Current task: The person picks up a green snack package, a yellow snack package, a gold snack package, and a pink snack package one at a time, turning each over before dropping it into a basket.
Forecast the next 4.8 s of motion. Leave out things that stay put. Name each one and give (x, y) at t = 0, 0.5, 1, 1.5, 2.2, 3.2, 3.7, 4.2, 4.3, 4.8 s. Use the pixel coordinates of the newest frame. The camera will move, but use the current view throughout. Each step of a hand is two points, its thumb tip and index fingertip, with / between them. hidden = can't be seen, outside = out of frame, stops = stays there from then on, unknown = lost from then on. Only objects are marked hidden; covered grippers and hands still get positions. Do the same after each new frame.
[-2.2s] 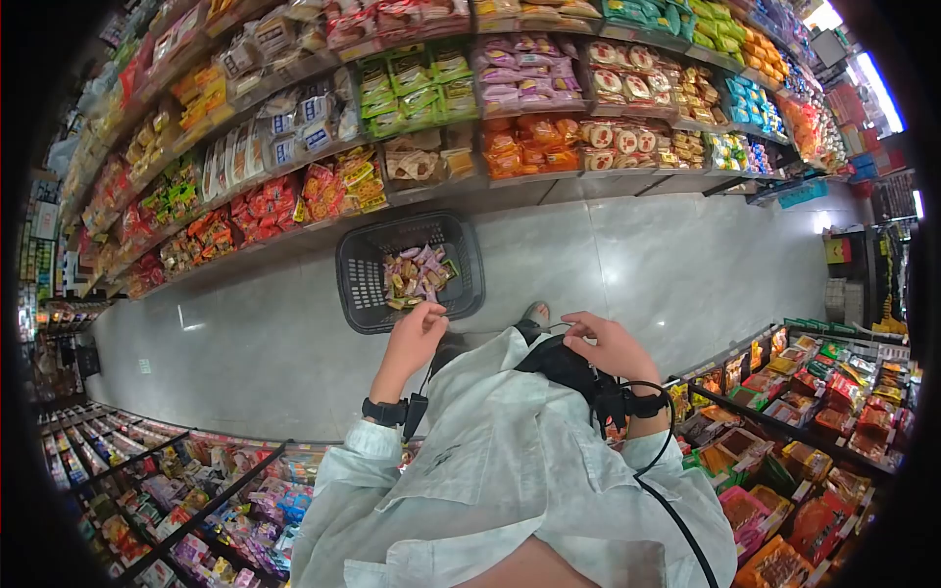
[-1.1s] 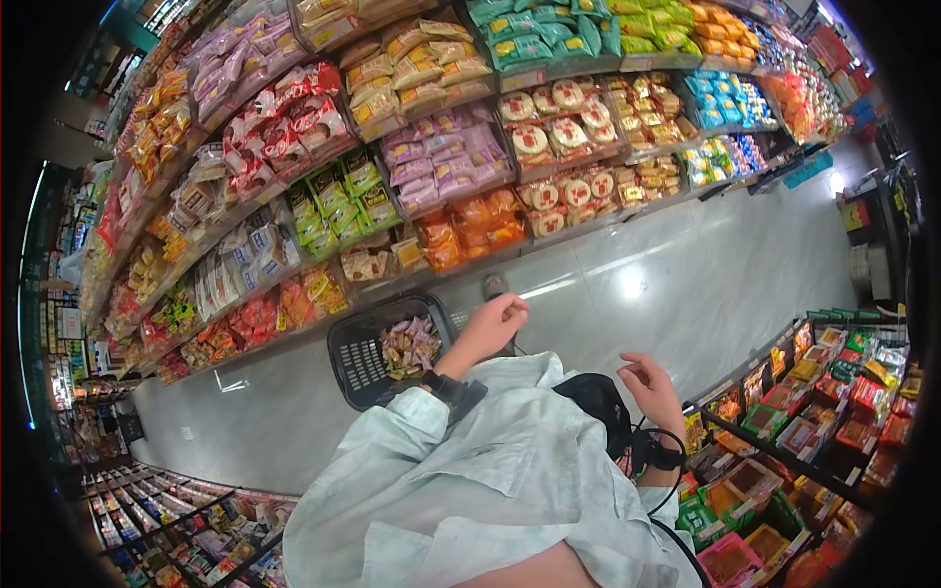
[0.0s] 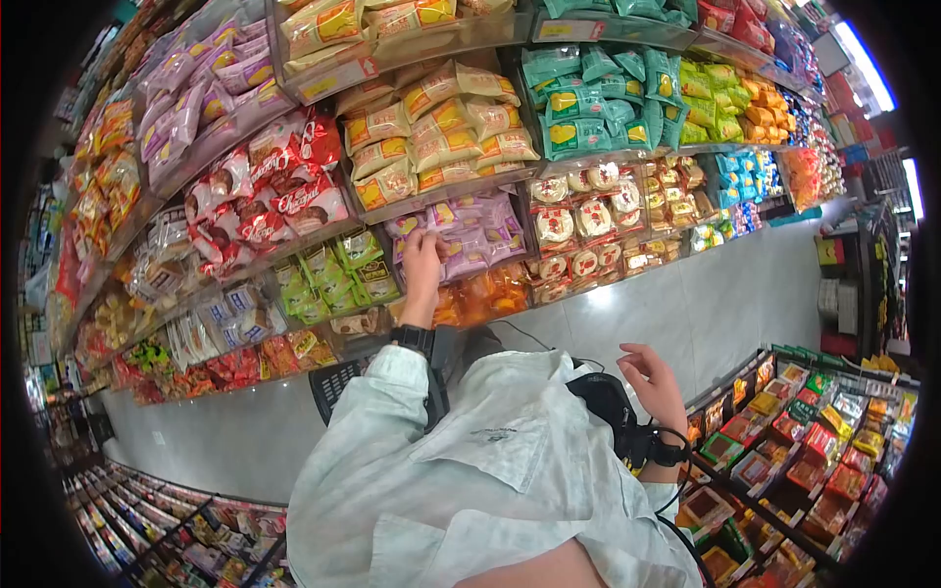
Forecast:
pink snack package: (437, 220) (605, 344) (581, 403) (555, 444) (542, 498) (484, 461) (384, 409) (384, 409) (384, 409) hidden
left hand: (432, 231)/(439, 237) (597, 374)/(597, 377) (588, 455)/(588, 456) (582, 521)/(562, 519) outside/(525, 586) (469, 559)/(471, 546) (384, 543)/(374, 526) (372, 524)/(376, 514) (371, 520)/(375, 510) (412, 507)/(415, 498)
right hand: (626, 368)/(625, 351) (668, 355)/(667, 327) (644, 413)/(639, 408) (608, 487)/(612, 479) (550, 585)/(542, 578) (488, 538)/(474, 529) (420, 541)/(403, 525) (415, 543)/(405, 530) (419, 541)/(409, 527) (484, 516)/(472, 503)

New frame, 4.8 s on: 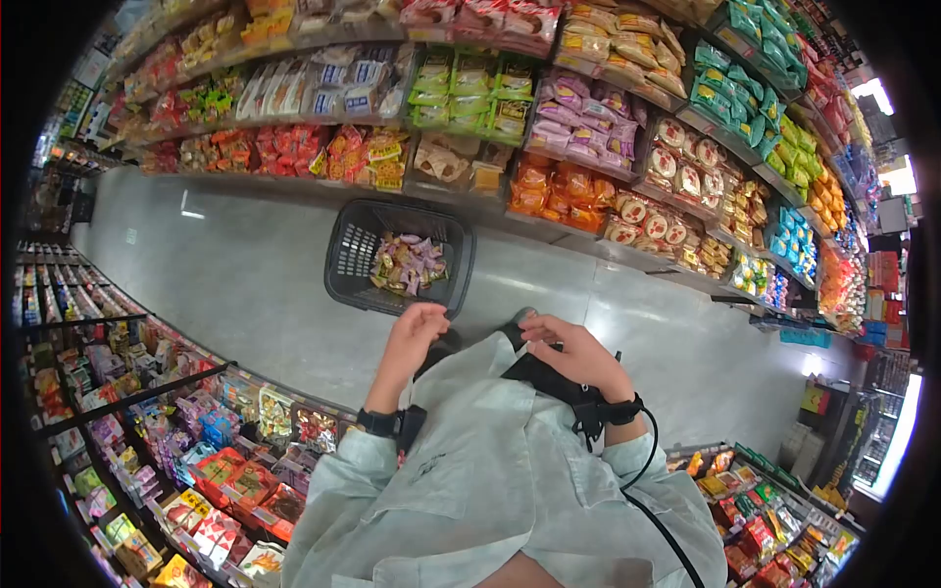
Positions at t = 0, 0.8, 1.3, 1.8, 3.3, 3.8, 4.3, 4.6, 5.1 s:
green snack package: hidden hidden (486, 64) (508, 72) (671, 315) (537, 451) (496, 442) (505, 399) (439, 346)
left hand: (437, 316)/(443, 311) (547, 262)/(545, 260) (520, 121)/(511, 116) (513, 84)/(504, 84) (637, 344)/(633, 317) (535, 441)/(530, 418) (500, 440)/(493, 422) (508, 418)/(497, 397) (440, 367)/(430, 338)
right hand: (535, 347)/(525, 327) (632, 330)/(623, 313) (654, 234)/(652, 221) (659, 205)/(658, 194) (663, 316)/(659, 305) (545, 435)/(556, 421) (525, 437)/(524, 415) (527, 397)/(520, 372) (463, 350)/(465, 313)

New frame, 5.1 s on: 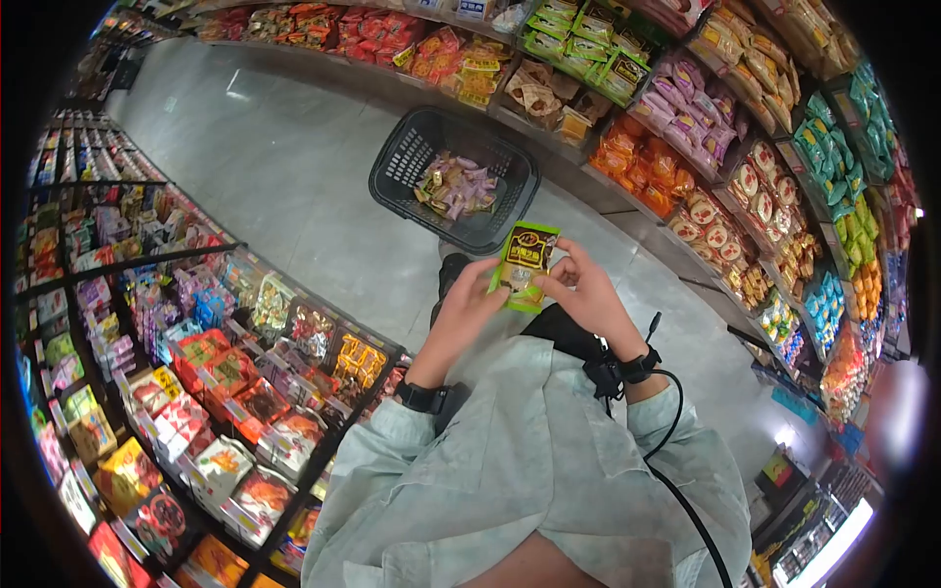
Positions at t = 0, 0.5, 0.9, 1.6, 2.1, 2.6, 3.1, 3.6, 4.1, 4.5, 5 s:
green snack package: (526, 266) (476, 211) stops
green snack package: hidden hidden hidden hidden hidden (645, 44) (645, 44) (663, 56) (757, 247) (745, 279) (651, 360)
left hand: (506, 292)/(501, 258) (434, 245)/(439, 232) (450, 228)/(456, 220) (587, 264)/(587, 255) (652, 241)/(648, 231) (654, 136)/(647, 129) (627, 70)/(612, 58) (664, 64)/(653, 63) (749, 241)/(743, 237) (743, 285)/(740, 281) (653, 373)/(648, 369)
right hand: (540, 281)/(549, 243) (516, 243)/(524, 230) (535, 251)/(540, 235) (673, 306)/(669, 286) (708, 334)/(708, 318) (734, 261)/(731, 249) (749, 203)/(747, 195) (761, 197)/(756, 187) (764, 254)/(754, 244) (756, 283)/(750, 276) (669, 366)/(670, 359)

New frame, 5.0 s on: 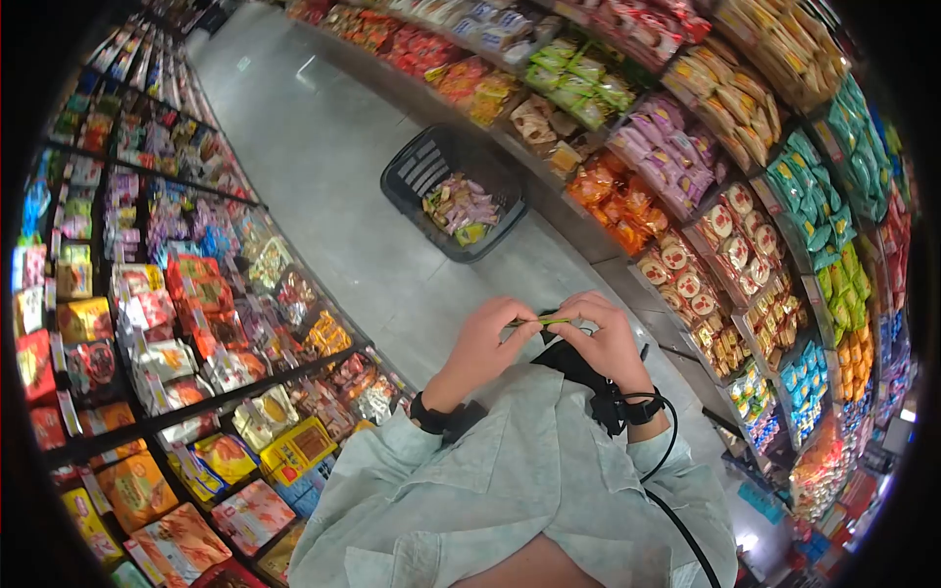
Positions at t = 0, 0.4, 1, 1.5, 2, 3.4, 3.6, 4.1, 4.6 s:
green snack package: (540, 320) (403, 373) (351, 288) (380, 145) (484, 205) stops
left hand: (536, 329)/(532, 325) (394, 383)/(391, 375) (357, 321)/(359, 307) (369, 192)/(374, 168) (328, 189)/(344, 174) (447, 354)/(447, 359) (466, 362)/(467, 368) (552, 321)/(554, 327) (588, 208)/(589, 215)
right hand: (557, 329)/(559, 320) (409, 386)/(404, 367) (354, 302)/(364, 291) (358, 180)/(376, 143) (355, 163)/(376, 146) (440, 416)/(459, 403) (458, 422)/(473, 410) (529, 379)/(544, 368) (600, 280)/(610, 272)

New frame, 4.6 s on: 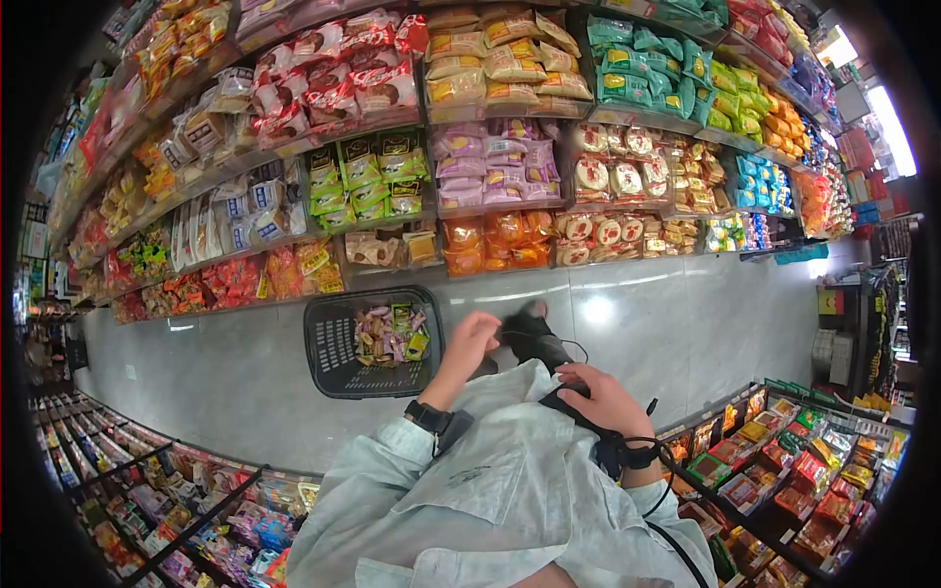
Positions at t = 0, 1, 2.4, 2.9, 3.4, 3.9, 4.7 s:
pink snack package: hidden (444, 164) (571, 366) (539, 425) (470, 514) (424, 517) (327, 413)
left hand: (493, 325)/(498, 326) (445, 164)/(438, 170) (581, 383)/(564, 360) (552, 436)/(534, 430) (476, 524)/(462, 509) (416, 525)/(418, 508) (359, 446)/(348, 433)
right hand: (563, 394)/(562, 371) (602, 220)/(597, 203) (613, 367)/(611, 352) (573, 436)/(570, 424) (485, 533)/(493, 522) (432, 536)/(445, 526) (383, 431)/(372, 405)

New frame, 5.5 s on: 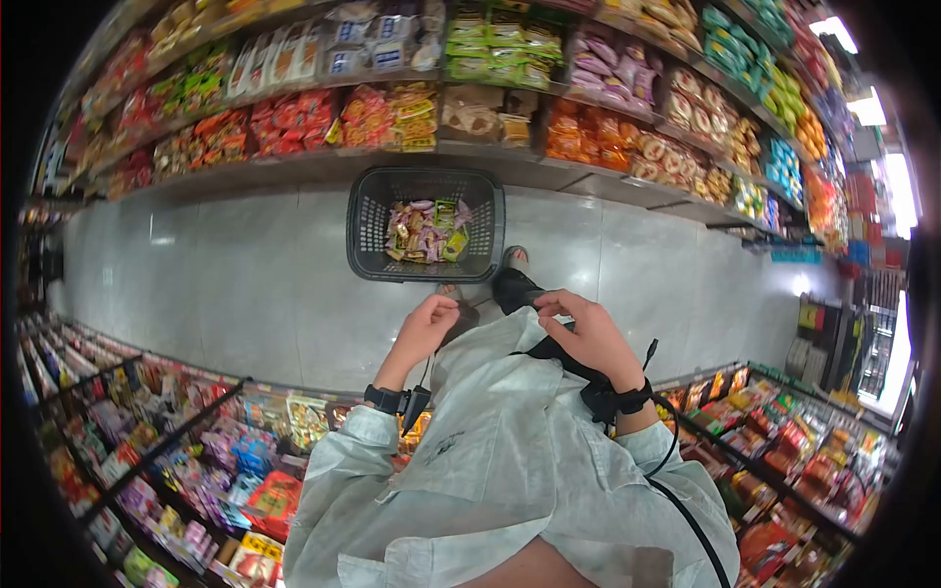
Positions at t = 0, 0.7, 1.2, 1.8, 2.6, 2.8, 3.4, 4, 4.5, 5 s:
pink snack package: hidden hidden hidden hidden (632, 59) (633, 57) (721, 187) (700, 265) (602, 341) (510, 296)
left hand: (454, 314)/(454, 307) (559, 311)/(555, 305) (643, 297)/(638, 291) (675, 225)/(670, 223) (644, 58)/(623, 49) (642, 62)/(625, 49) (724, 204)/(709, 179) (716, 283)/(692, 259) (610, 364)/(582, 344) (514, 306)/(484, 292)
right hand: (548, 321)/(543, 304) (641, 333)/(638, 318) (699, 329)/(696, 317) (719, 285)/(715, 274) (730, 190)/(725, 187) (733, 180)/(728, 176) (733, 181)/(720, 170) (710, 246)/(701, 241) (626, 325)/(615, 313) (547, 274)/(536, 270)

